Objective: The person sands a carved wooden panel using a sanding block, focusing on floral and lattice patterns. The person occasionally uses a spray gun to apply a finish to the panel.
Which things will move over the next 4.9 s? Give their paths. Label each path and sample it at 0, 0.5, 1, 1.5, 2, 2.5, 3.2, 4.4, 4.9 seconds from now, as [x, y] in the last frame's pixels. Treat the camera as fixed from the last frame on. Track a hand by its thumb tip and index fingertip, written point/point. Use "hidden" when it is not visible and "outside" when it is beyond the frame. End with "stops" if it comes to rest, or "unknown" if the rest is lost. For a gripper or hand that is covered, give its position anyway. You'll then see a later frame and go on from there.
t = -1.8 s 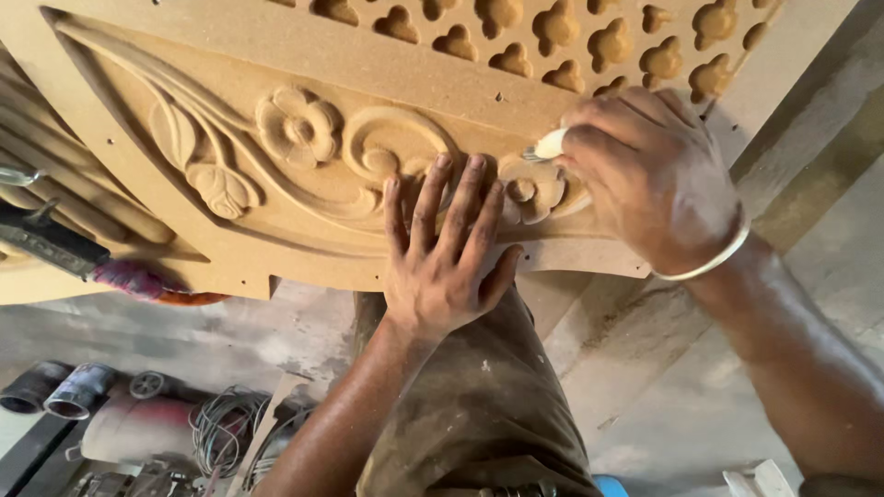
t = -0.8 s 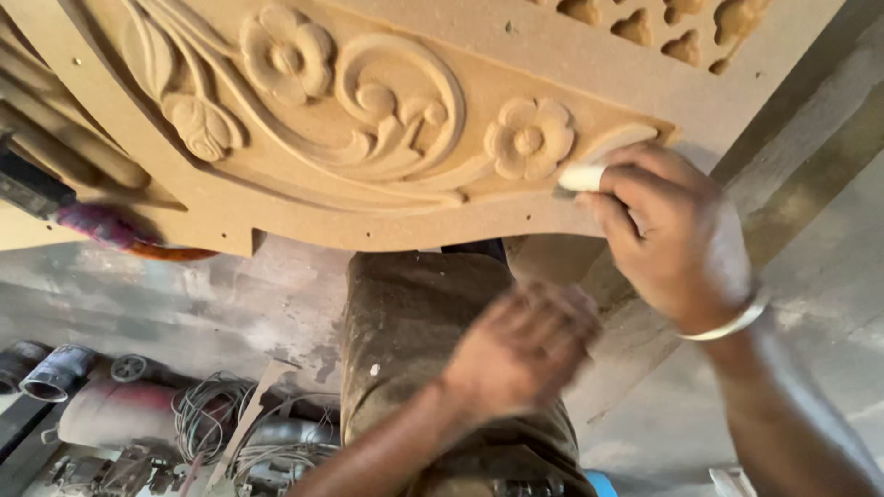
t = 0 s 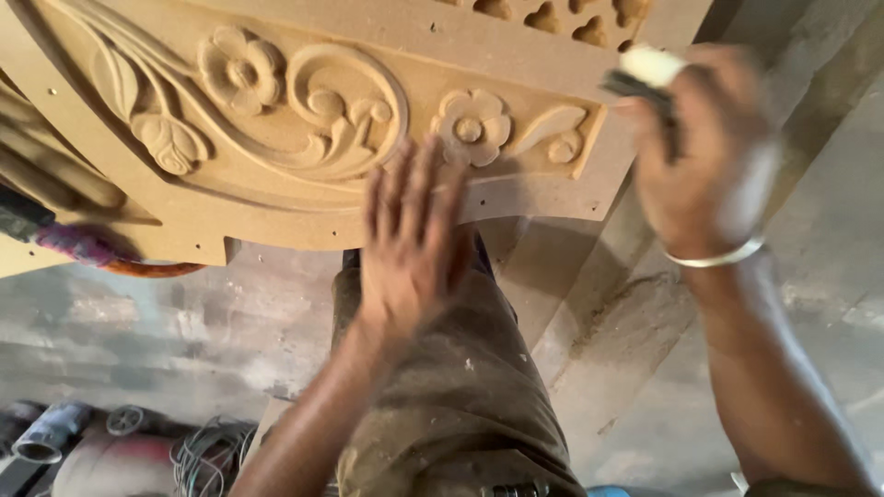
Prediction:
small folded dark sandpaper piece: [638, 91] [512, 144] [564, 107] hidden hidden hidden [347, 236] outside outside
left hand: [463, 222]/[454, 153] [468, 160]/[443, 84] [470, 162]/[444, 82] [470, 163]/[445, 80] [465, 183]/[437, 96] [466, 210]/[423, 121] [275, 420]/[275, 367] outside outside
right hand: [630, 105]/[634, 92] [554, 109]/[548, 120] [552, 104]/[563, 93] [532, 148]/[542, 140] [555, 150]/[548, 138] [597, 208]/[598, 195] [396, 261]/[407, 238] outside outside

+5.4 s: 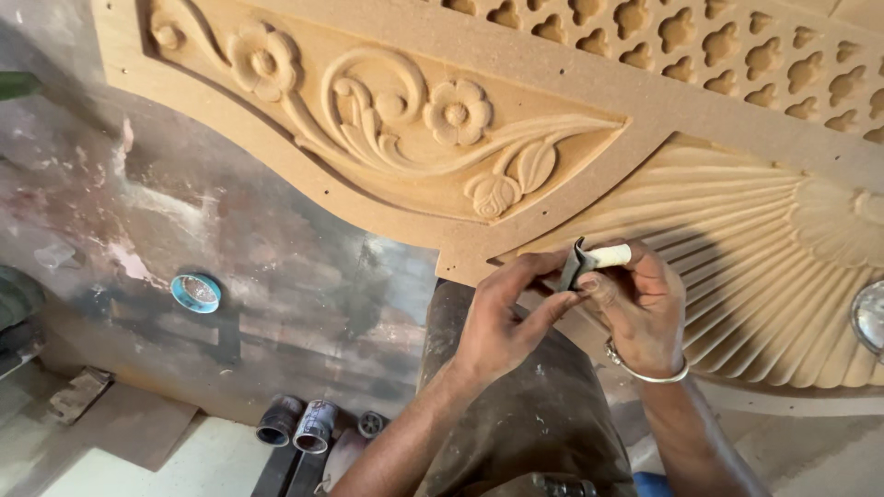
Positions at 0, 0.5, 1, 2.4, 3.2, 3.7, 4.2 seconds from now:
small folded dark sandpaper piece: [572, 268] [605, 476] outside [596, 324] hidden hidden [575, 321]
left hand: [571, 298]/[563, 255] outside/[587, 482] outside [532, 297]/[538, 286] [624, 255]/[638, 233] [680, 289]/[707, 269] unknown
right hand: [589, 279]/[593, 262] outside/[628, 458] outside [590, 340]/[596, 329] [606, 326]/[606, 310] [583, 345]/[591, 316] [576, 344]/[581, 332]

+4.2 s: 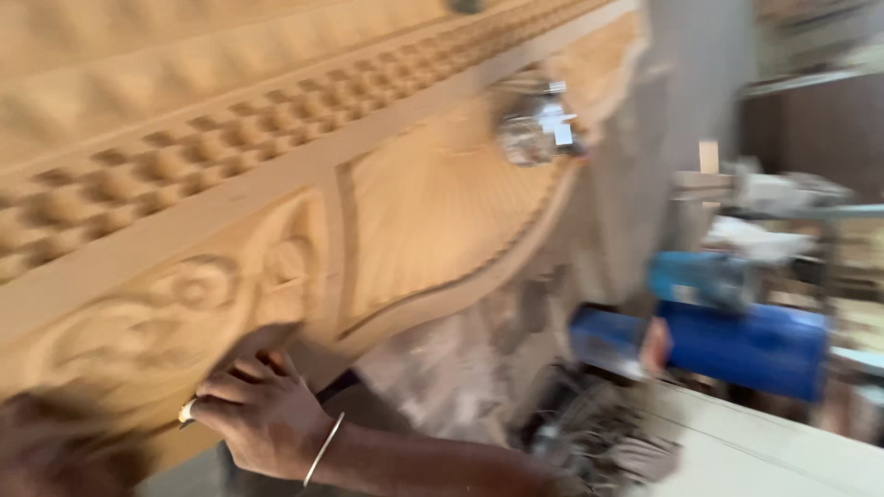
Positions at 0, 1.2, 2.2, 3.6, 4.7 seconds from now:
small folded dark sandpaper piece: [186, 420] [267, 369] hidden [275, 252] [287, 315]
right hand: [228, 426]/[208, 419] [304, 350]/[293, 348] [270, 301]/[267, 308] [276, 238]/[280, 241] [321, 286]/[294, 289]

